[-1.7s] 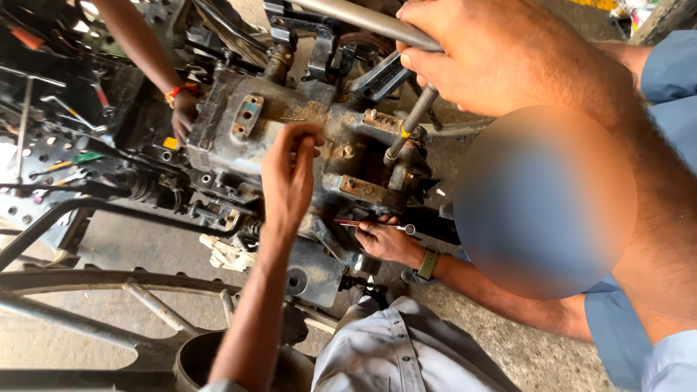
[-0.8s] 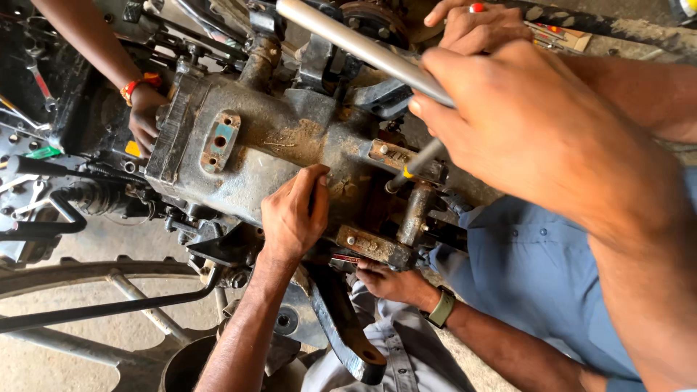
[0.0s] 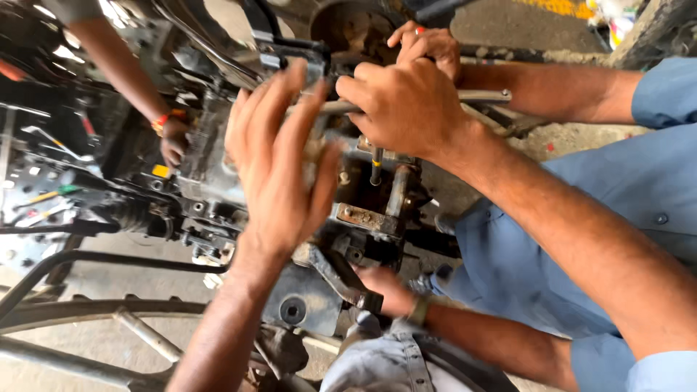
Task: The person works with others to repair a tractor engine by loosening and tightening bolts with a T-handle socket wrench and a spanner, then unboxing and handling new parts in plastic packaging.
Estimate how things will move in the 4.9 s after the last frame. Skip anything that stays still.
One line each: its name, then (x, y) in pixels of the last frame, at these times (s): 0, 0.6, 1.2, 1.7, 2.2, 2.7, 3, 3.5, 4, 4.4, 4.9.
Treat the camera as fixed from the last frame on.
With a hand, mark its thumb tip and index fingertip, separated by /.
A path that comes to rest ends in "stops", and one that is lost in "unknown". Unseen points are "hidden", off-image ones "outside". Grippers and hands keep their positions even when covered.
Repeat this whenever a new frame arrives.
steel T-handle socket wrench: (376, 108) (390, 110) (383, 106) (368, 90) (362, 80) (342, 88) (355, 73) (350, 95) (418, 122) (395, 118) (392, 113)
left hand: (328, 149)/(312, 116) (394, 121)/(365, 109) (405, 110)/(361, 100) (413, 112)/(351, 123) (412, 102)/(348, 118) (368, 135)/(348, 127) (359, 103)/(380, 91) (387, 129)/(371, 112) (365, 133)/(360, 139) (414, 121)/(409, 85) (410, 118)/(420, 100)
right hand: (356, 112)/(354, 94) (408, 121)/(413, 104) (475, 43)/(487, 52) outside outside outside outside (238, 98)/(232, 85) (318, 238)/(318, 229) (339, 223)/(358, 221) (472, 150)/(453, 136)

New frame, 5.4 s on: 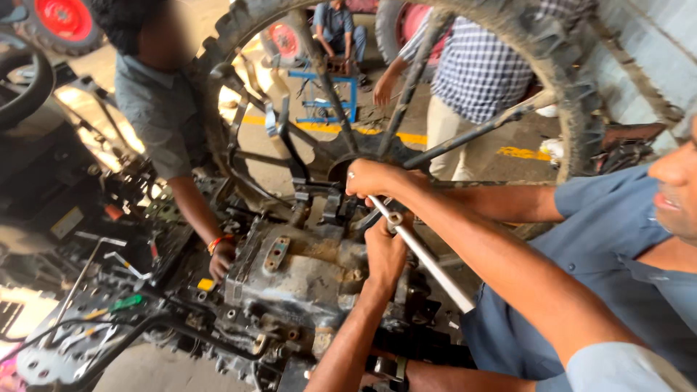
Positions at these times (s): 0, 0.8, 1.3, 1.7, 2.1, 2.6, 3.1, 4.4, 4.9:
left hand: (409, 222)/(408, 225) (416, 216)/(413, 228) (410, 227)/(409, 232) (407, 216)/(403, 230) (418, 223)/(411, 240) (410, 232)/(407, 241) (406, 217)/(401, 233) (409, 215)/(405, 218) (412, 223)/(413, 227)
right hand: (351, 193)/(360, 197) (469, 239)/(459, 229) (329, 188)/(334, 189) (305, 269)/(312, 273) (475, 196)/(468, 193) (315, 210)/(320, 213) (368, 294)/(357, 280) (299, 239)/(302, 238) (483, 225)/(468, 223)

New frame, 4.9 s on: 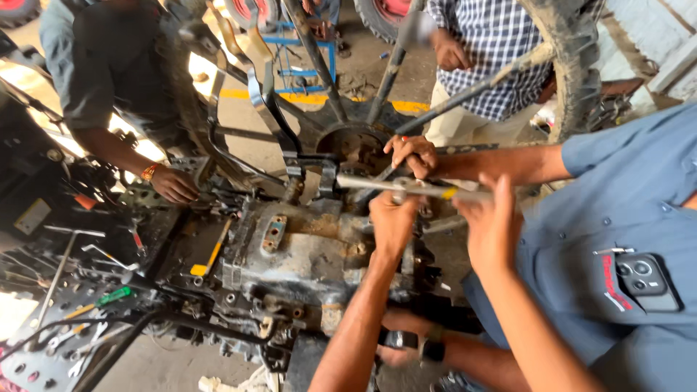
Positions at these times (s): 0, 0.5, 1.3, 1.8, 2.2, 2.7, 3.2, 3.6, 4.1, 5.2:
steel T-handle socket wrench: (400, 188) (410, 178) (391, 165) (413, 176) (379, 190) (421, 193) (465, 187) (401, 181) (435, 215) (515, 273)
left hand: (420, 188)/(421, 192) (421, 189)/(412, 181) (408, 176)/(405, 187) (421, 189)/(418, 197) (399, 194)/(396, 201) (430, 214)/(426, 206) (381, 221)/(392, 209) (384, 228)/(392, 213) (376, 229)/(385, 213) (375, 223)/(384, 209)
right hand: (496, 186)/(479, 184) (329, 197)/(322, 193) (316, 195)/(314, 201) (422, 120)/(418, 124) (324, 246)/(309, 241) (437, 134)/(448, 155) (375, 157)/(371, 161) (372, 161)/(367, 163) (424, 167)/(419, 157) (415, 298)/(408, 286)

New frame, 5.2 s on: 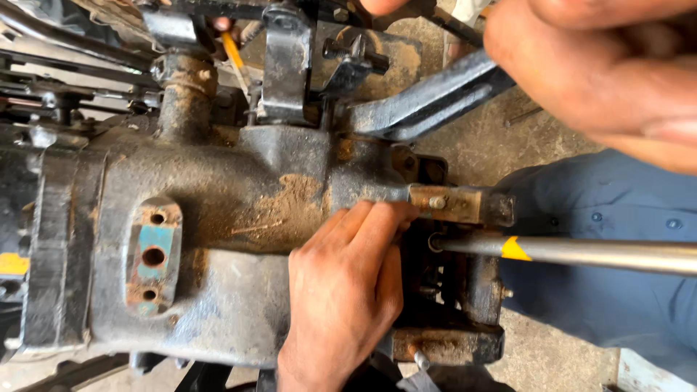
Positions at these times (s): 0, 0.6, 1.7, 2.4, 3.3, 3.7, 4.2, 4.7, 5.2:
steel T-handle socket wrench: (610, 255) outside (539, 267) (526, 275) (487, 246) (456, 133) (479, 183) (508, 136) (530, 213)
left hand: (384, 239)/(406, 206) (403, 254)/(419, 235) (450, 369)/(458, 336) (429, 374)/(453, 349) (513, 296)/(518, 278) (461, 249)/(410, 225) (467, 207)/(435, 181) (482, 199)/(451, 181) (536, 238)/(518, 197)
right hand: (421, 277)/(411, 265) (396, 271)/(382, 231) (319, 246)/(315, 173) (293, 270)/(293, 188) (273, 225)/(285, 154) (239, 277)/(209, 234) outside outside (381, 264)/(375, 207)

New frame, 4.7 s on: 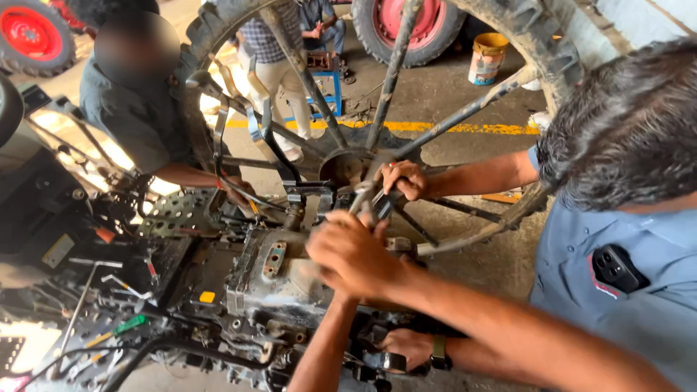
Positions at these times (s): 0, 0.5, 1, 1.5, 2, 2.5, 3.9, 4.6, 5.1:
steel T-handle socket wrench: (365, 194) (393, 227) (386, 207) (379, 196) (393, 206) (383, 224) (381, 231) (395, 231) (402, 227)
left hand: (387, 229)/(381, 227) (406, 244)/(404, 233) (396, 231)/(390, 226) (387, 231)/(387, 218) (403, 231)/(397, 223) (395, 245)/(389, 240) (389, 249)/(369, 228) (396, 250)/(361, 229) (406, 243)/(368, 225)
right hand: (318, 254)/(324, 247) (336, 220)/(339, 211) (397, 170)/(391, 173) (356, 247)/(358, 236) (459, 219)/(443, 211) (443, 230)/(429, 225) (445, 266)/(436, 250) (462, 258)/(455, 245) (471, 251)/(465, 243)

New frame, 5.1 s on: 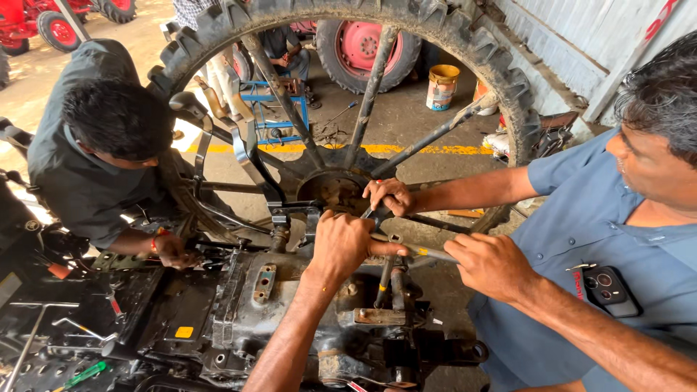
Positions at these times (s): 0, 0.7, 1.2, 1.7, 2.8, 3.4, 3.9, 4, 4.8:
steel T-handle socket wrench: (394, 242) (411, 261) (395, 248) (389, 244) (385, 248) (395, 246) stops
left hand: (402, 257)/(360, 242) (412, 249)/(396, 246) (393, 228)/(385, 236) (371, 212)/(390, 232) (371, 221)/(392, 243) (381, 221)/(403, 246) (386, 222)/(404, 246) (386, 222)/(405, 247) (381, 230)/(398, 246)
right hand: (461, 259)/(456, 253) (441, 288)/(436, 270) (484, 298)/(486, 279) (496, 300)/(493, 280) (500, 292)/(490, 268) (510, 242)/(499, 226) (534, 317)/(520, 284) (530, 305)/(515, 276) (496, 203)/(479, 187)

